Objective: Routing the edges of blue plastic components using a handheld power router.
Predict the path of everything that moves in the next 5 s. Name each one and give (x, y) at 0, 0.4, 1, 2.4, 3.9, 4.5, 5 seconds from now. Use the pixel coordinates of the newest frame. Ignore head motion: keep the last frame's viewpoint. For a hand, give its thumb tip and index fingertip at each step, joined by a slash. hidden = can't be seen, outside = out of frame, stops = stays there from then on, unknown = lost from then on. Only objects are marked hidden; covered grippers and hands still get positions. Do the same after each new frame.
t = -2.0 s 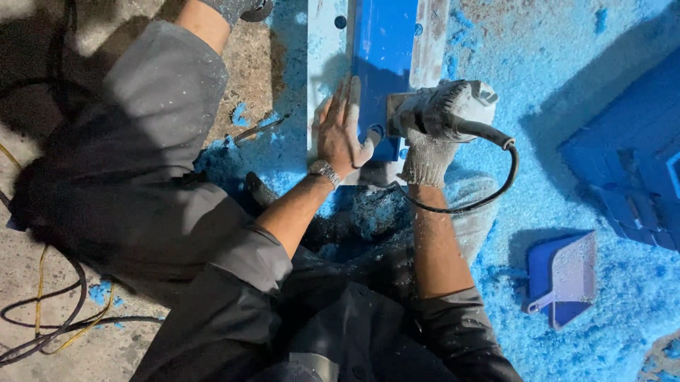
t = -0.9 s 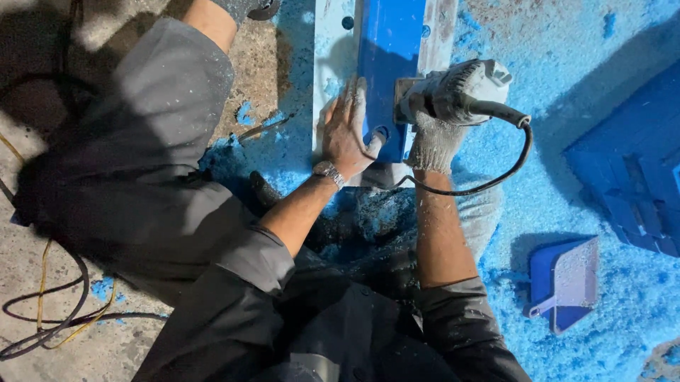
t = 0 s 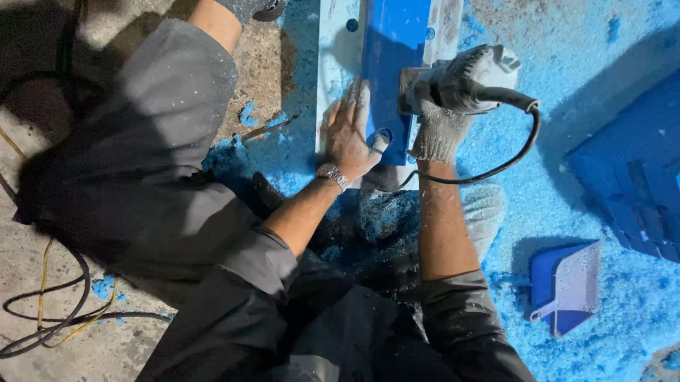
grey corded handheld router: (460, 83) (451, 131) (451, 137) (464, 76) (468, 52) (470, 43) (471, 35)
right hand: (420, 89)/(444, 71) (416, 140)/(439, 123) (414, 139)/(427, 135) (420, 82)/(449, 62) (423, 61)/(451, 41) (425, 55)/(448, 37) (426, 47)/(452, 29)

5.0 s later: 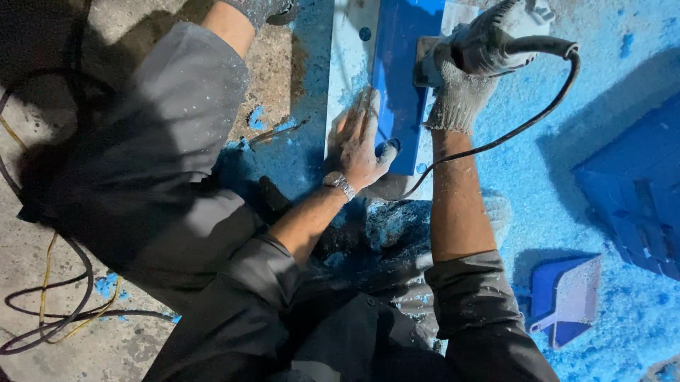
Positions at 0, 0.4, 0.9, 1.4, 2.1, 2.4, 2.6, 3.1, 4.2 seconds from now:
grey corded handheld router: (487, 45) (486, 54) (460, 145) (444, 182) (452, 171) (451, 174) (453, 174) (453, 171) (454, 161)
long blue plastic bar with holes: (403, 74) (404, 75) (403, 102) (398, 127) stops
left hand: (390, 147)/(373, 93) (388, 149)/(374, 95) (382, 212)/(364, 164) (380, 172)/(363, 133) (395, 112)/(378, 74) stops
right hand: (441, 54)/(467, 37) (441, 62)/(468, 46) (424, 149)/(439, 137) (406, 190)/(423, 177) (417, 176)/(435, 164) (413, 178)/(434, 164) (416, 175)/(438, 163) (412, 175)/(438, 160) (414, 168)/(431, 155)

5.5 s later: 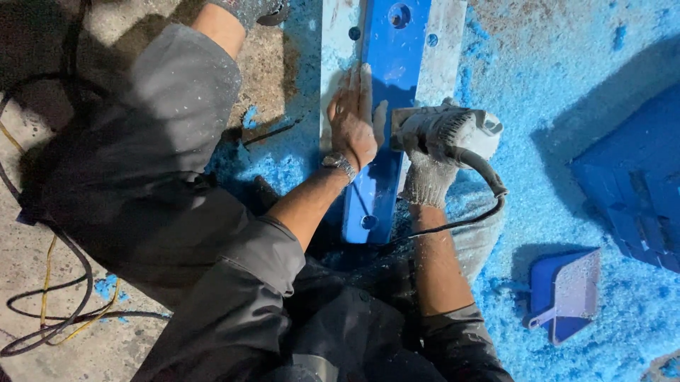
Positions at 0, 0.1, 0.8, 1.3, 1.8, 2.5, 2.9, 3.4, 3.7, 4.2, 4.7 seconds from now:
grey corded handheld router: (446, 132) (446, 130) (449, 124) (451, 118) (450, 113) (455, 105) (455, 102) (460, 182) (494, 205) (540, 213) (527, 218)
left hand: (382, 102)/(363, 68) (382, 102)/(362, 67) (381, 102)/(361, 66) (383, 102)/(361, 65) (382, 101)/(359, 65) (381, 101)/(360, 66) (381, 101)/(360, 66) (383, 95)/(360, 62) (386, 99)/(366, 65) (402, 200)/(412, 188) (400, 243)/(398, 240)
right hand: (406, 138)/(425, 127) (406, 137)/(423, 126) (410, 130)/(431, 115) (409, 125)/(432, 107) (408, 120)/(427, 105) (410, 113)/(434, 93) (412, 110)/(445, 84) (436, 174)/(461, 152) (467, 195)/(509, 169) (512, 198)/(539, 197) (497, 206)/(539, 194)

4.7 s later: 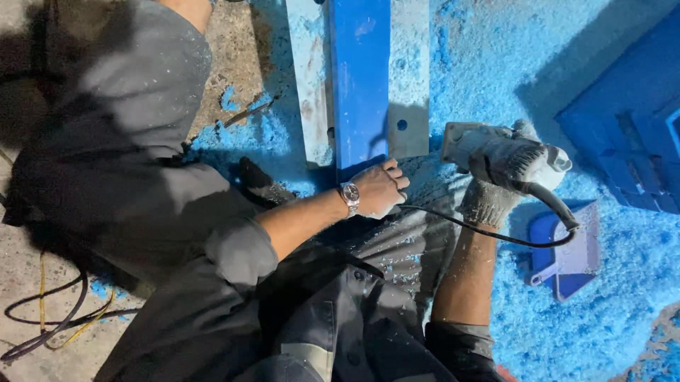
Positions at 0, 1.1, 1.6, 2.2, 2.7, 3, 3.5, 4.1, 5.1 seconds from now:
grey corded handheld router: (508, 156) (464, 116) (426, 117) (412, 125) (413, 127) (416, 127) (418, 120) (419, 113) (422, 101)
long blue plastic bar with holes: (361, 74) (356, 98) (359, 111) stops
grey metal plate with holes: (359, 47) (359, 47) (359, 47) (360, 69) (359, 58) stops
left hand: (389, 206)/(387, 203) (358, 36)/outside (350, 49)/(353, 20) (348, 40)/(365, 29) (349, 43)/(359, 29) (348, 46)/(362, 28) (351, 42)/(361, 24) (349, 41)/(357, 31) (348, 52)/(354, 29)
right hand: (476, 150)/(518, 130) (449, 114)/(467, 92) (399, 124)/(422, 95) (382, 143)/(401, 125) (386, 149)/(386, 134) (384, 139)/(395, 126) (380, 134)/(400, 114) (381, 132)/(400, 115) (384, 119)/(389, 104)

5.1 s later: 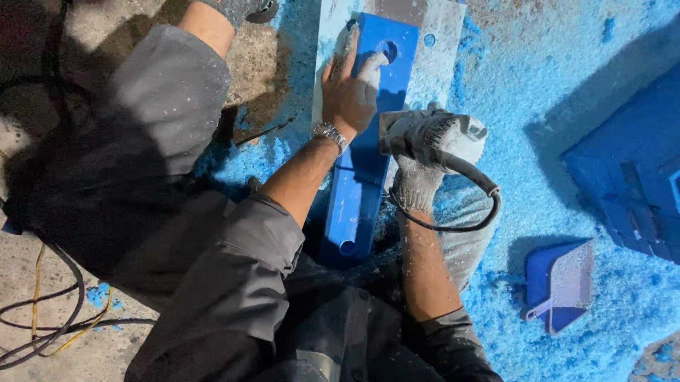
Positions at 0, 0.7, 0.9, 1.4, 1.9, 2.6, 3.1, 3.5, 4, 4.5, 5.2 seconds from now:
grey corded handheld router: (436, 137) (436, 127) (437, 124) (441, 118) (444, 110) (446, 98) (449, 90) (452, 82) (455, 74) (459, 65) (462, 54)
right hand: (395, 147)/(402, 134) (391, 132)/(411, 116) (395, 129)/(414, 116) (398, 122)/(423, 105) (402, 115)/(425, 98) (403, 103)/(439, 77) (403, 95)/(438, 69) (407, 90)/(435, 65) (411, 82)/(437, 59) (414, 72)/(444, 46) (414, 61)/(443, 40)

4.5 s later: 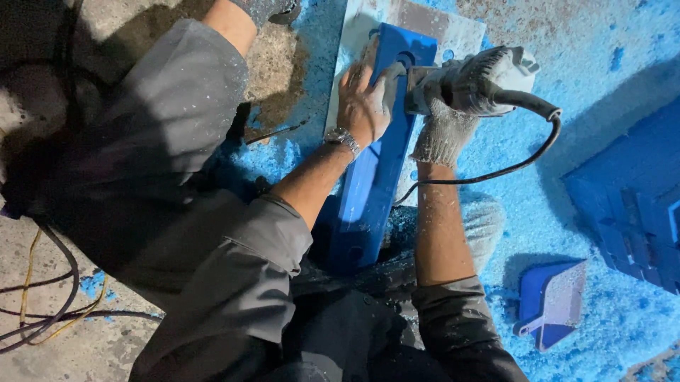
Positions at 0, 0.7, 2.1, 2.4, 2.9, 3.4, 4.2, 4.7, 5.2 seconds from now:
grey corded handheld router: (473, 84) (477, 73) (485, 54) (484, 47) (486, 39) (491, 33) (481, 13) (480, 58) (449, 145)
left hand: (380, 100)/(390, 66) (381, 101)/(391, 67) (387, 94)/(391, 73) stops
right hand: (430, 87)/(459, 65) (431, 77)/(459, 59) (440, 60)/(461, 44) (440, 55)/(459, 40) (441, 47)/(462, 31) (444, 42)/(464, 29) (438, 21)/(461, 6) (445, 66)/(482, 48) (412, 147)/(438, 137)

